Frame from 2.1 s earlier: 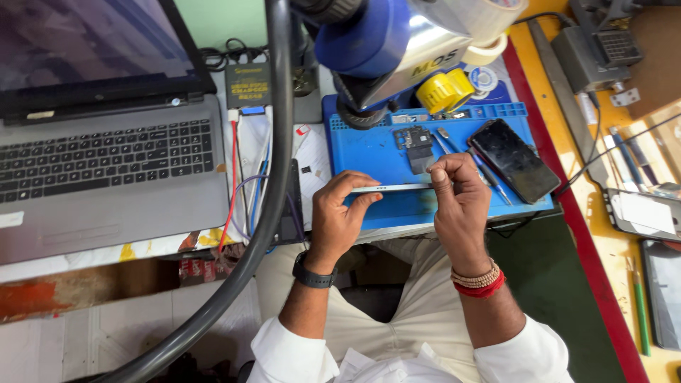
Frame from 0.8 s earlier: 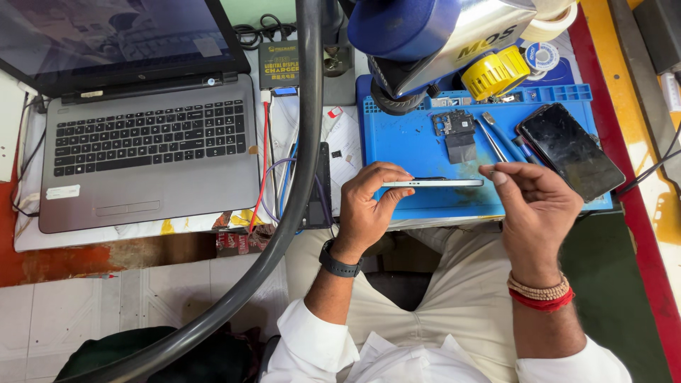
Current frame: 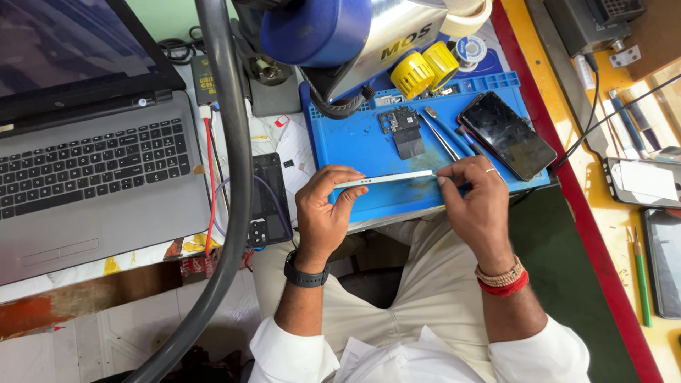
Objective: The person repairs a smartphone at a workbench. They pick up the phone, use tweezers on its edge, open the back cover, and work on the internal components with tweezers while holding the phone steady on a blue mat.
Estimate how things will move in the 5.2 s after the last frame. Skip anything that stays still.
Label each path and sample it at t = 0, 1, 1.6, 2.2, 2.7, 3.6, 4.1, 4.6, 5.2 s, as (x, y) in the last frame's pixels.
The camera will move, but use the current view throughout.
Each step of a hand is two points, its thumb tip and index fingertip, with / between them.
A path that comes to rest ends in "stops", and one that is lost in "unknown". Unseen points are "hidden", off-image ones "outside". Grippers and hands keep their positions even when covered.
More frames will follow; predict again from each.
white-edged smartphone with open back: (383, 180) (380, 177) (377, 178) (377, 178) (375, 177) (371, 175) stops
left hand: (366, 185)/(358, 178) (366, 183)/(357, 175) (365, 183)/(358, 174) (367, 184)/(358, 175) (358, 174)/(356, 175) stops
right hand: (442, 179)/(444, 173) (390, 179)/(388, 172) (378, 179)/(374, 173) (376, 180)/(375, 175) (374, 178)/(371, 169) (379, 177)/(369, 176) (386, 182)/(369, 174) stops

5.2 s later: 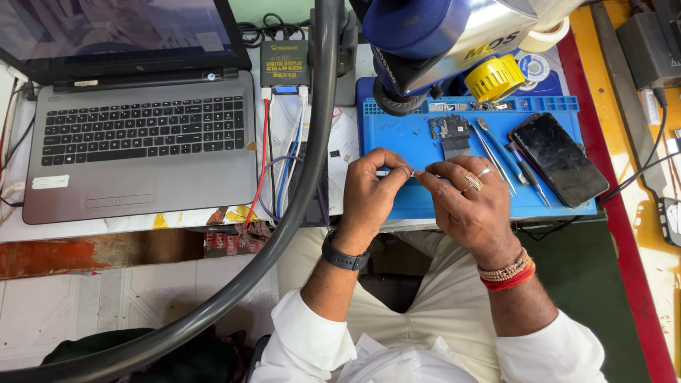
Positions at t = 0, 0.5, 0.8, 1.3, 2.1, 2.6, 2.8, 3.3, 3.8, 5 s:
white-edged smartphone with open back: (418, 173) (418, 173) (418, 173) (419, 173) (422, 175) (417, 172) (418, 170) (423, 174) (424, 173) (435, 177)
right hand: (435, 184)/(418, 173) (437, 186)/(416, 174) (436, 185)/(415, 173) (434, 182)/(417, 172) (423, 175)/(425, 173) (420, 173)/(423, 169) (422, 174)/(424, 170) (421, 175)/(426, 172) (421, 171)/(426, 167) (477, 192)/(484, 193)

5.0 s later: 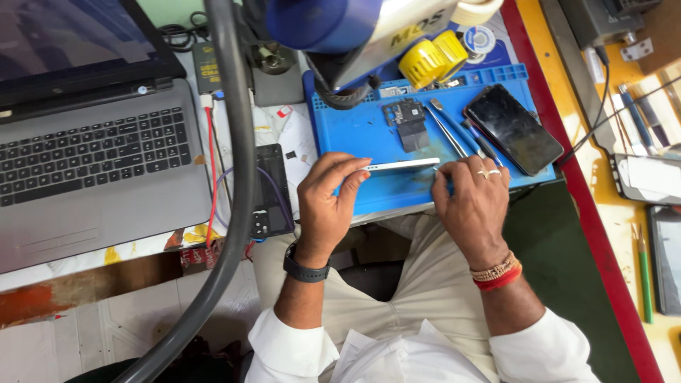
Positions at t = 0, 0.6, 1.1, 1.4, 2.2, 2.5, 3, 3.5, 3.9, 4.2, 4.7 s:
white-edged smartphone with open back: (392, 166) (394, 164) (392, 165) (392, 166) (373, 167) (372, 167) (373, 167) (369, 168) stops
right hand: (438, 173)/(444, 174) (446, 168)/(439, 169) (446, 176)/(450, 174) (446, 175)/(450, 173) (385, 171)/(386, 160) (381, 171)/(382, 160) (375, 170)/(379, 165) (375, 168)/(376, 165) (375, 166)/(375, 165) (371, 165)/(374, 163) (372, 161)/(373, 163)

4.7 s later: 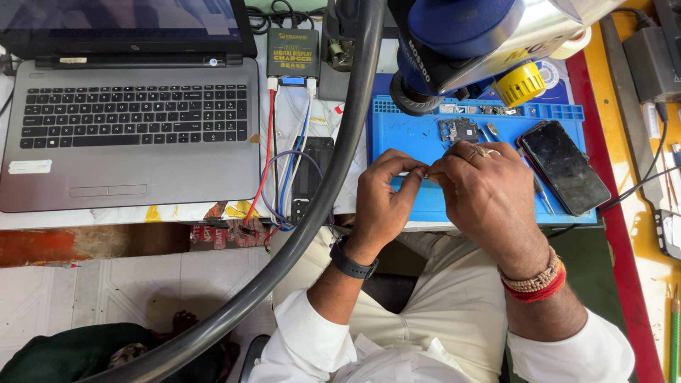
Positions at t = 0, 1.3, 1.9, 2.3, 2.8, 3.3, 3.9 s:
white-edged smartphone with open back: (427, 176) (437, 175) (437, 175) (441, 178) (435, 176) stops
right hand: (434, 172)/(436, 174) (453, 182)/(438, 176) (448, 182)/(439, 174) (443, 181)/(445, 180) stops

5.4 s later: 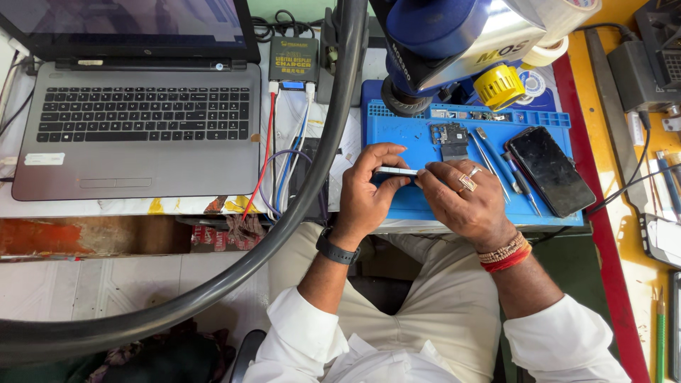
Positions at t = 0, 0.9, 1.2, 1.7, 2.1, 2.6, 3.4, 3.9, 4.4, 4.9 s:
left hand: (408, 177)/(401, 147) (408, 177)/(398, 146) (405, 187)/(401, 163) (401, 199)/(393, 168) (404, 199)/(391, 163) (413, 178)/(399, 137) (416, 172)/(400, 130) (417, 173)/(400, 132) (416, 173)/(399, 132) (408, 176)/(381, 148)
right hand: (421, 180)/(421, 175) (421, 181)/(422, 173) (420, 188)/(422, 182) (422, 194)/(419, 187) (419, 192)/(419, 186) (423, 176)/(424, 172) (426, 178)/(426, 171) (418, 186)/(427, 174) (419, 186)/(425, 174) (442, 183)/(428, 175)

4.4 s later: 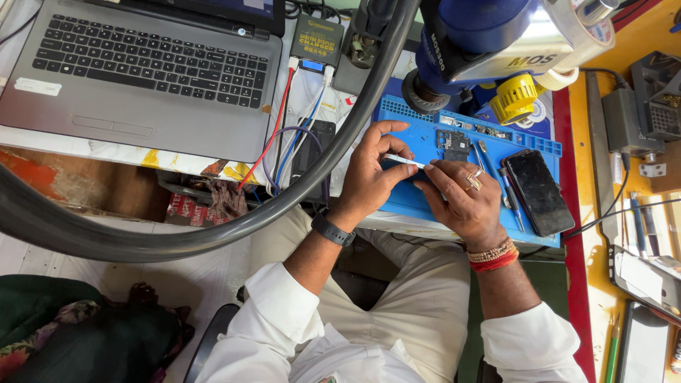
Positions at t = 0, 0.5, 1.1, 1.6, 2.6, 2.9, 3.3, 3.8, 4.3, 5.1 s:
white-edged smartphone with open back: (418, 166) (420, 173) (417, 184) (424, 192) (430, 185) (424, 179) (423, 178) (424, 175) (430, 172) (435, 175)
left hand: (415, 168)/(406, 126) (407, 169)/(387, 138) (412, 188)/(391, 147) (410, 193)/(394, 154) (405, 203)/(401, 162) (400, 196)/(408, 156) (405, 196)/(418, 152) (404, 195)/(419, 151) stops
right hand: (417, 181)/(427, 168) (439, 180)/(429, 169) (435, 198)/(432, 191) (427, 205)/(440, 183) (425, 204)/(448, 161) (415, 200)/(442, 158) (413, 198)/(439, 152) (419, 200)/(441, 154) (424, 199)/(444, 154) (439, 204)/(458, 168)

